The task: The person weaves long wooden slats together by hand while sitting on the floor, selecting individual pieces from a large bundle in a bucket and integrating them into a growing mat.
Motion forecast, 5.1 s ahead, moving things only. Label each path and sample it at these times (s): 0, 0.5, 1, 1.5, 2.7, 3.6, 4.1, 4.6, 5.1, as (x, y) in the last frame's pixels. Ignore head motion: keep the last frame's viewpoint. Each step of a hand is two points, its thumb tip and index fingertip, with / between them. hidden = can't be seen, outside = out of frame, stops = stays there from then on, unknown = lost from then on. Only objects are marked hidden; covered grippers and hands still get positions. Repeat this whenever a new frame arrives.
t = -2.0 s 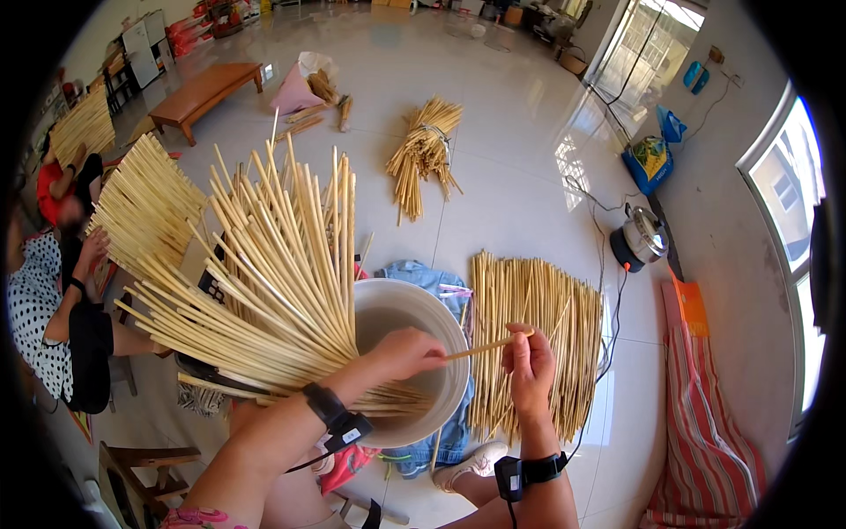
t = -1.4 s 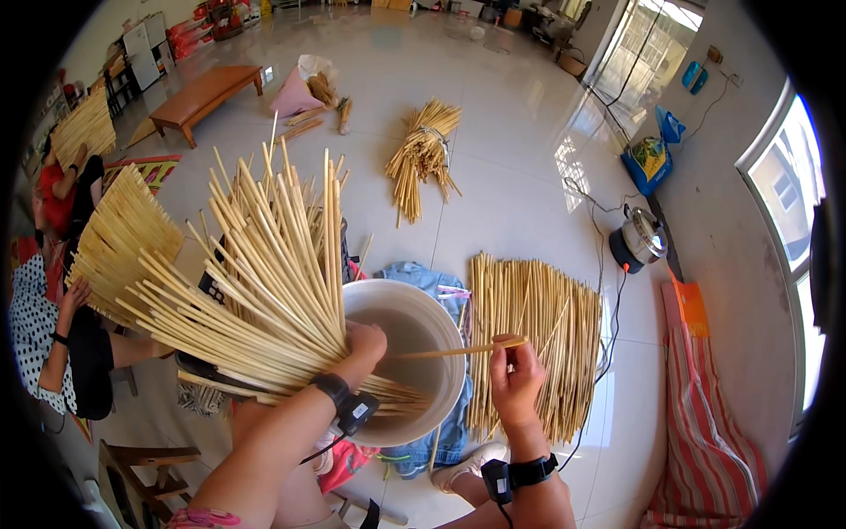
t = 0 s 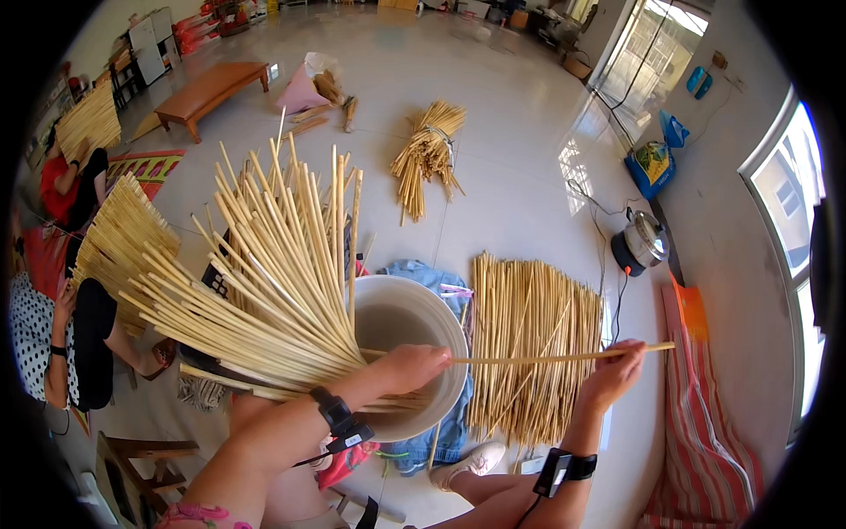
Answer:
long thin reed stalk: (529, 360) (539, 366) (538, 331) (536, 241) (184, 239) hidden hidden hidden hidden
bundle of pale reed stalks: (291, 298) (291, 298) (291, 298) (291, 298) (291, 298) (291, 298) (315, 279) (394, 262) (390, 263)
left hand: (445, 366)/(438, 361) (393, 337)/(389, 336) (433, 333)/(451, 294) (379, 244)/(380, 246) (228, 334)/(230, 332) (233, 388)/(232, 357) (273, 273)/(281, 272) (398, 288)/(392, 263) (366, 353)/(351, 340)
right hand: (646, 344)/(620, 349) (675, 370)/(658, 370) (677, 373)/(661, 371) (660, 342)/(640, 326) (615, 318)/(593, 318) (601, 320)/(573, 324) (609, 323)/(581, 326) (613, 328)/(585, 334) (595, 323)/(564, 332)

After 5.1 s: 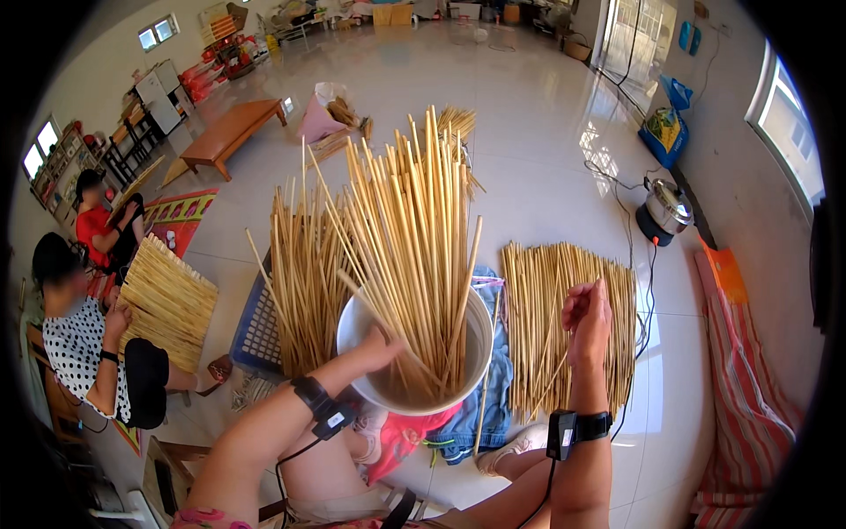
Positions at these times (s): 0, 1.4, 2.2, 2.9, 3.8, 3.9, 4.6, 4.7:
bundle of pale reed stalks: (416, 258) (456, 267) (452, 260) stops
long thin reed stalk: hidden (490, 309) (527, 321) (527, 319) (528, 306) (524, 305) (580, 316) (576, 312)
left hand: (402, 341)/(390, 332) (400, 308)/(390, 296) (454, 364)/(459, 355) (456, 361)/(448, 351) (445, 355)/(440, 346) (443, 354)/(439, 345) (452, 352)/(445, 350) (458, 353)/(448, 353)
right hand: (603, 281)/(575, 294) (500, 298)/(516, 302) (596, 278)/(587, 276) (555, 299)/(544, 302) (535, 299)/(531, 292) (533, 298)/(529, 291) (613, 287)/(608, 285) (600, 285)/(597, 282)

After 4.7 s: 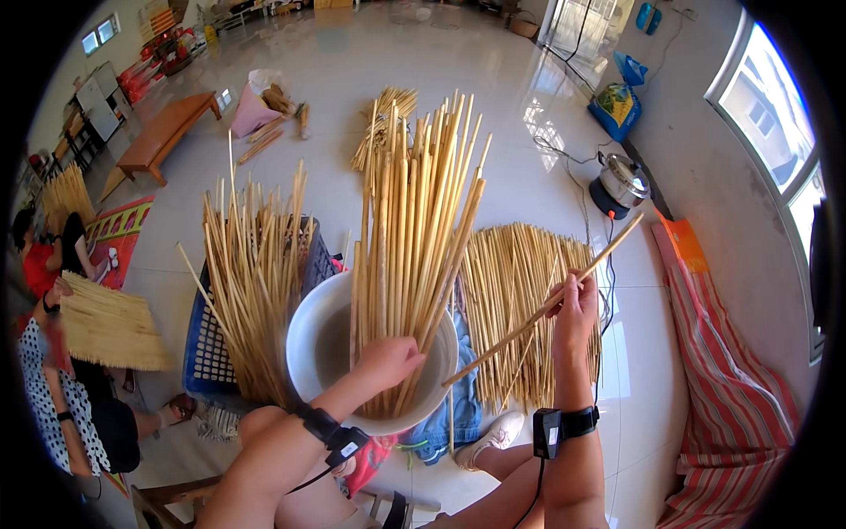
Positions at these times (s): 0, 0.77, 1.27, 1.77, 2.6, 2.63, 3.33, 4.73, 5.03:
long thin reed stalk: (549, 307) (532, 315) (500, 340) (511, 333) (502, 335) (502, 336) (530, 313) (481, 312) (476, 312)
left hand: (422, 358)/(411, 358) (405, 345)/(400, 339) (397, 346)/(388, 340) (394, 354)/(385, 345) (390, 315)/(377, 316) (389, 315)/(376, 315) (432, 368)/(434, 353) (395, 359)/(385, 347) (386, 359)/(380, 355)
right hand: (574, 277)/(569, 273) (550, 281)/(546, 277) (499, 324)/(505, 327) (510, 311)/(518, 314) (498, 327)/(509, 325) (496, 329)/(507, 327) (535, 288)/(542, 293) (491, 302)/(491, 305) (479, 309)/(481, 307)

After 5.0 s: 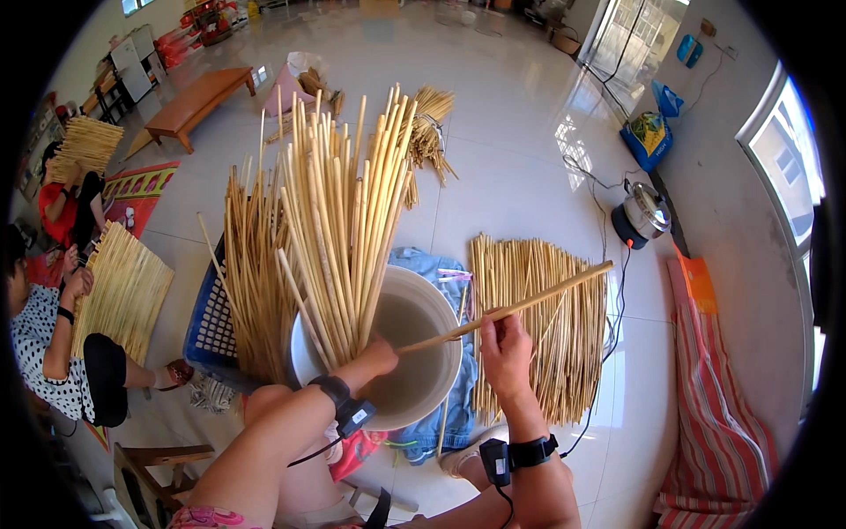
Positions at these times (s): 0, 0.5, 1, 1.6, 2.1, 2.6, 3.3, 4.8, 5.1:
long thin reed stalk: (482, 321) (457, 338) (473, 318) (464, 299) (461, 308) (462, 313) (462, 311) (507, 338) (494, 330)
left hand: (387, 355)/(381, 351) (398, 361)/(400, 362) (433, 361)/(437, 363) (432, 351)/(435, 359) (428, 353)/(428, 361) (427, 351)/(427, 360) (429, 353)/(431, 359) (438, 367)/(440, 374) (437, 355)/(432, 370)
right hand: (486, 319)/(488, 318) (452, 341)/(454, 336) (465, 316)/(466, 323) (448, 337)/(450, 340) (457, 331)/(458, 334) (475, 323)/(476, 325) (489, 325)/(496, 325) (578, 298)/(563, 306) (554, 295)/(536, 305)

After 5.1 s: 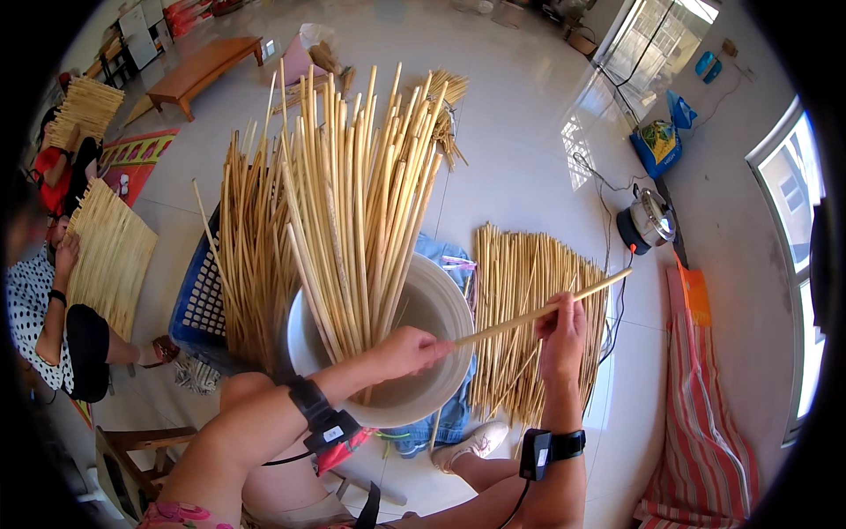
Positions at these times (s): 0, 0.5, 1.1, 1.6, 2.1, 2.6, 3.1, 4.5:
long thin reed stalk: (509, 325) (507, 333) (503, 340) (500, 330) (500, 329) (505, 339) (490, 328) (530, 322)
left hand: (446, 347)/(439, 363) (447, 358)/(457, 361) (444, 366)/(462, 362) (444, 357)/(448, 361) (444, 357)/(442, 365) (445, 369)/(460, 367) (410, 312)/(411, 315) (441, 348)/(437, 350)
right hand: (574, 294)/(555, 303) (574, 295)/(557, 304) (575, 298)/(558, 307) (562, 292)/(549, 305) (557, 294)/(546, 311) (572, 293)/(561, 310) (516, 307)/(516, 310) (607, 299)/(601, 282)

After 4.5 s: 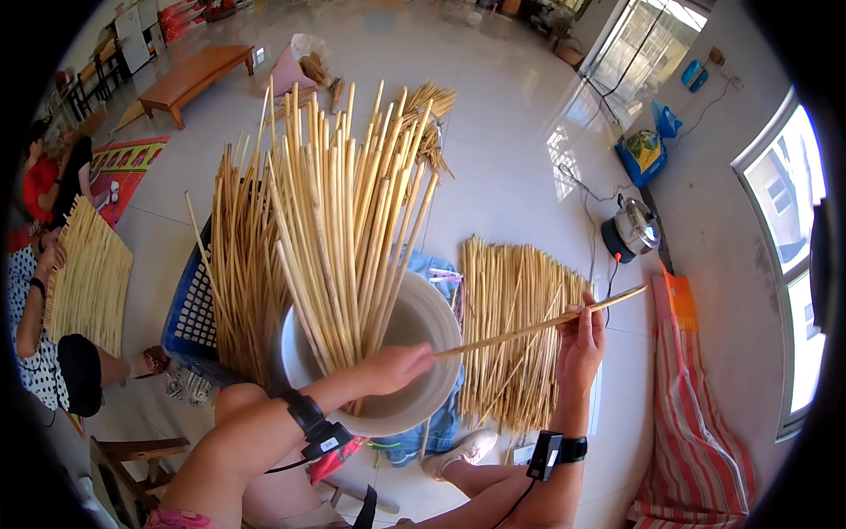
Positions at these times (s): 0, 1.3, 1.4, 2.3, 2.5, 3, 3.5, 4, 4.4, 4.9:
long thin reed stalk: (516, 333) (494, 334) (495, 333) (464, 343) (461, 334) (507, 329) (522, 335) (515, 348) (513, 333) (516, 342)
left hand: (430, 359)/(426, 361) (440, 359)/(456, 359) (437, 362)/(455, 359) (389, 346)/(395, 352) (404, 337)/(414, 348) (436, 357)/(429, 367) (429, 359)/(424, 373) (434, 378)/(445, 382) (425, 365)/(426, 373) (431, 373)/(438, 380)
right hand: (589, 309)/(584, 294) (553, 308)/(541, 299) (552, 308)/(539, 300) (480, 340)/(476, 328) (480, 331)/(471, 323) (560, 308)/(550, 301) (600, 311)/(590, 303) (595, 313)/(585, 308) (578, 308)/(568, 304) (582, 310)/(572, 308)

